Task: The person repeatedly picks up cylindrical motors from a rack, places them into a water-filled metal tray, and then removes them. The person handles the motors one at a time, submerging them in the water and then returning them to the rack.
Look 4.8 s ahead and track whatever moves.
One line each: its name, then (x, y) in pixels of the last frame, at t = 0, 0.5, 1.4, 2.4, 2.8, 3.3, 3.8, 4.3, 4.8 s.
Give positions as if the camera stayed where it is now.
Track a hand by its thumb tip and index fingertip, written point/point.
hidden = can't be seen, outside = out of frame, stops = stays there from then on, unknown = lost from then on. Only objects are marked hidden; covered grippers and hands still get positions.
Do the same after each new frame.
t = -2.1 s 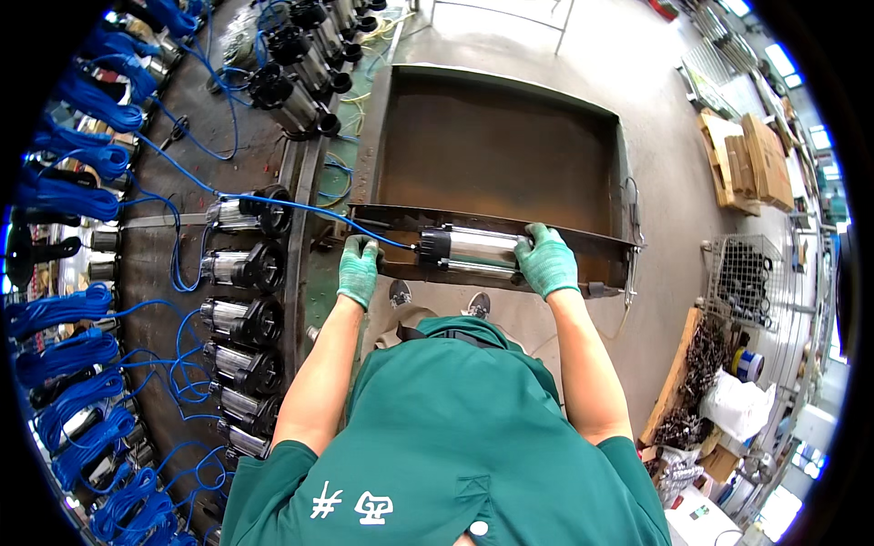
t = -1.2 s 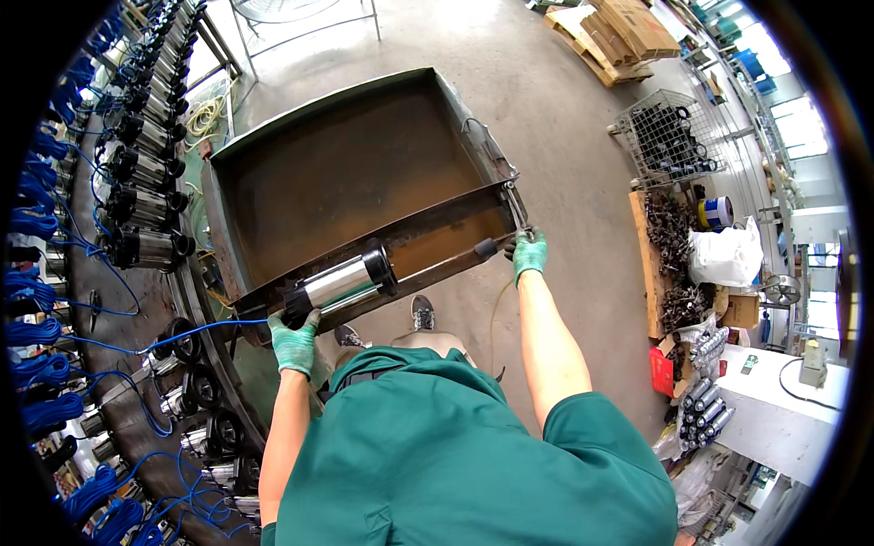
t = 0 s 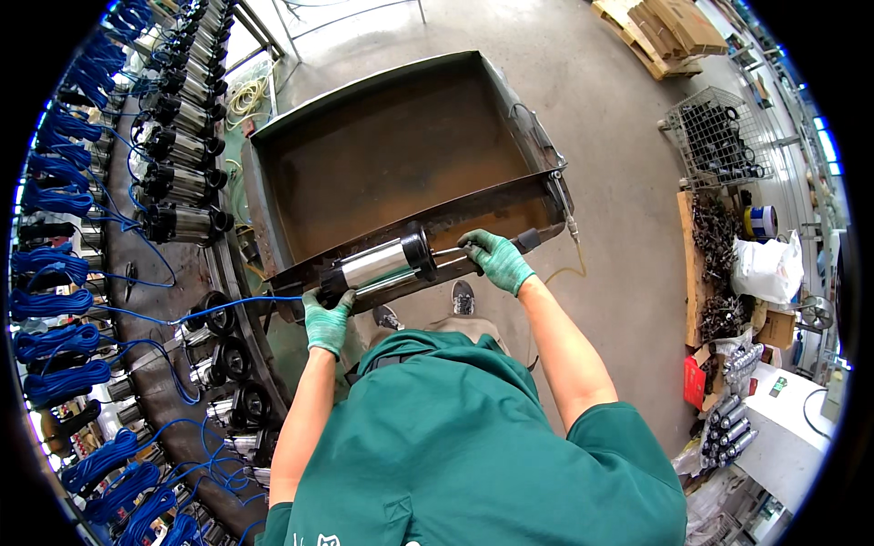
right hand: (466, 248)/(461, 245) (454, 237)/(454, 237) (454, 232)/(464, 255) (455, 233)/(459, 237) (456, 232)/(463, 258) (457, 241)/(456, 241) (456, 256)/(456, 245) (456, 231)/(455, 247) (507, 215)/(516, 211)

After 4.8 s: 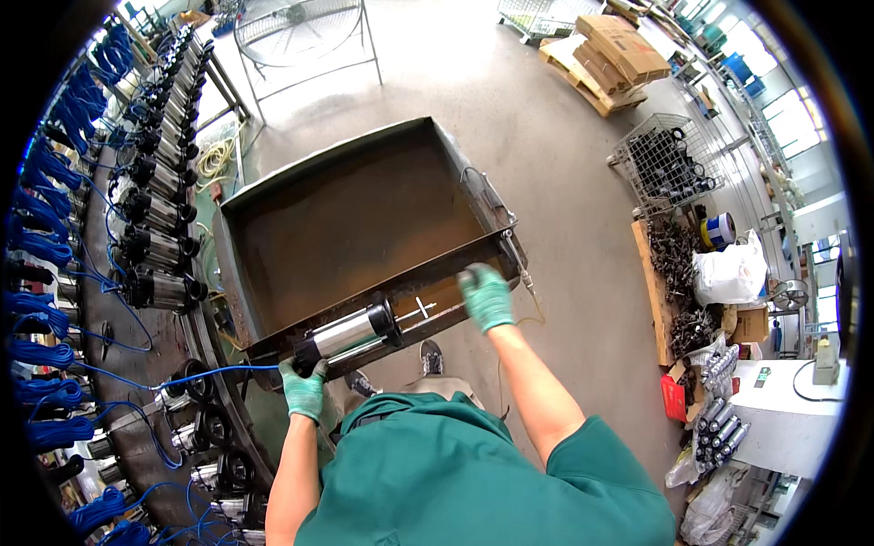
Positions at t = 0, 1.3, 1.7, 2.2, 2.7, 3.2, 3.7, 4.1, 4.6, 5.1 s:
metal T-handle test fitting: hidden hidden hidden hidden hidden hidden (274, 353) (269, 352) (283, 366) (294, 362)
metal air nozzle on yellowish hose: (526, 278) (442, 306) (440, 306) (445, 306) (507, 220) (518, 281) stops
left hand: (325, 363)/(298, 357) (325, 364)/(295, 359) (324, 364)/(294, 360) (324, 363)/(294, 358) (325, 363)/(299, 357) (273, 357)/(266, 351) (259, 368)/(262, 353) (264, 352)/(261, 349) (267, 368)/(274, 367) (277, 358)/(286, 362)
right hand: (464, 276)/(472, 271) (441, 294)/(434, 299) (435, 291)/(436, 301) (444, 292)/(439, 292) (502, 235)/(511, 231) (370, 293)/(374, 282) (366, 296)/(370, 292) stops

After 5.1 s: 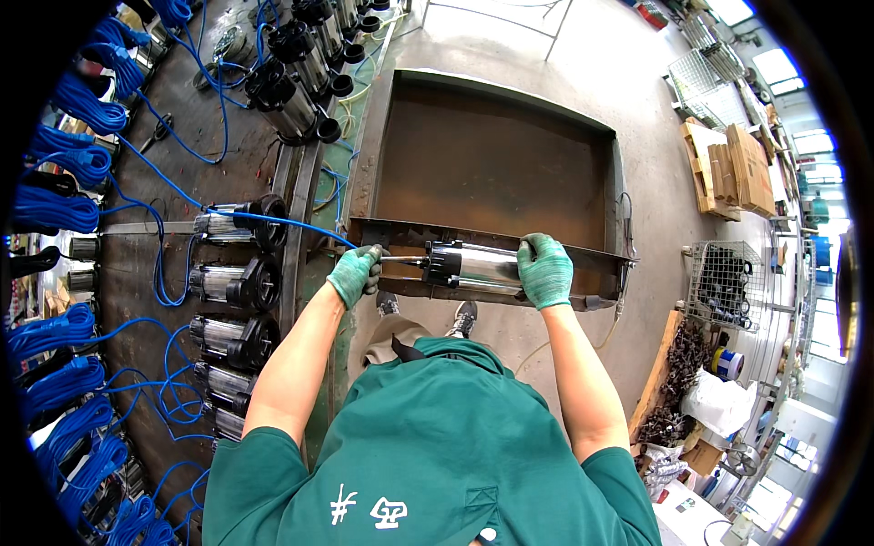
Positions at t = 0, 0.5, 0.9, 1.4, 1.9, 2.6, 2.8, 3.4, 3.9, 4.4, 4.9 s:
left hand: (379, 245)/(386, 254) (383, 268)/(385, 252) (383, 269)/(389, 247) (383, 254)/(393, 249) (385, 265)/(376, 259) (391, 258)/(378, 248) (386, 240)/(381, 262) (383, 274)/(371, 265) (393, 259)/(389, 270) (387, 270)/(392, 263) (391, 249)/(384, 264)

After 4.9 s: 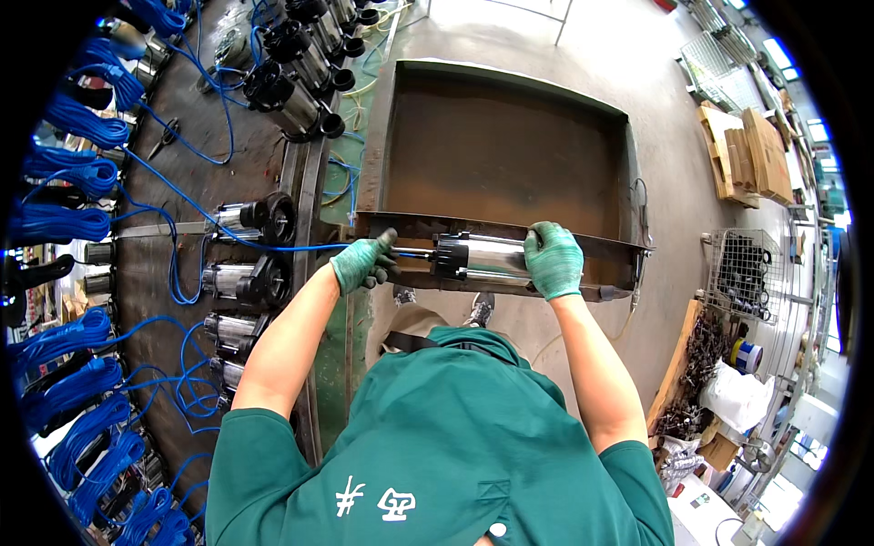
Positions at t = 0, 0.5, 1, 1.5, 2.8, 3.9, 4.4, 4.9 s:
metal air nozzle on yellowish hose: (635, 296) (635, 296) (629, 289) (559, 236) (368, 252) (484, 251) (648, 292) (642, 280)
left hand: (399, 241)/(394, 256) (384, 242)/(387, 242) (337, 267)/(339, 260) (476, 268)/(467, 237) (369, 230)/(376, 248) (423, 190)/(432, 189) (607, 386)/(599, 371) (616, 462)/(620, 450)
right hand: (533, 234)/(535, 231) (524, 232)/(529, 232) (628, 285)/(638, 292) (538, 292)/(540, 283) (531, 238)/(531, 232) (493, 284)/(500, 250) (631, 307)/(631, 304) (625, 289)/(631, 290)

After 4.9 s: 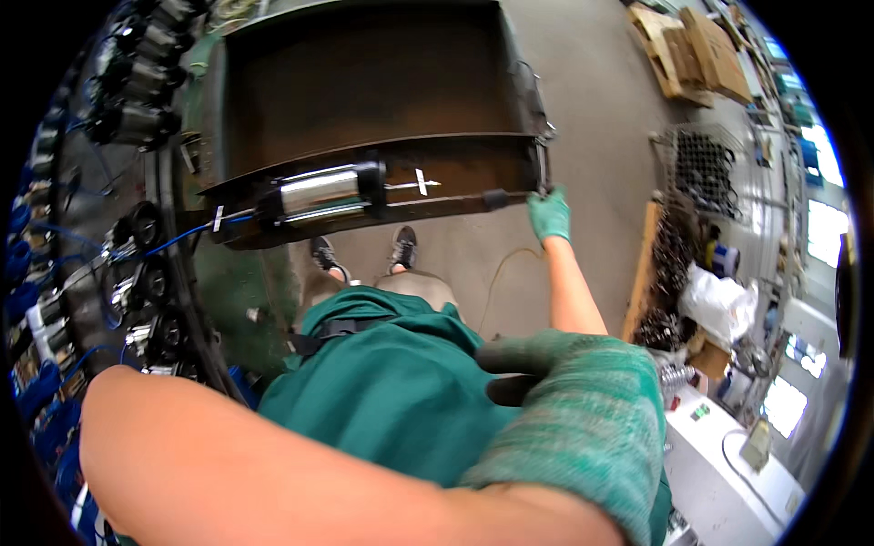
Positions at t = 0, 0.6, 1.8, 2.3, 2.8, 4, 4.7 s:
steel cylindrical motor with black ends and blue cable: (321, 192) (342, 192) (363, 103) (344, 112) (339, 119) stops
metal T-handle test fitting: (417, 183) hidden hidden hidden (394, 106) (407, 109) (407, 109)
metal T-handle test fitting: (224, 218) (224, 218) (281, 113) (270, 130) (266, 139) stops
metal air nozzle on yellowish hose: (545, 177) (482, 203) hidden hidden hidden hidden hidden
left hand: (479, 439)/(484, 421) (294, 180)/(291, 167) (260, 172)/(268, 164) (253, 163)/(253, 163) (248, 161)/(248, 167) stops
right hand: (535, 194)/(545, 194) (367, 183)/(370, 163) (401, 84)/(408, 78) (379, 96)/(381, 83) (386, 100)/(394, 95) (471, 104)/(481, 116) unknown

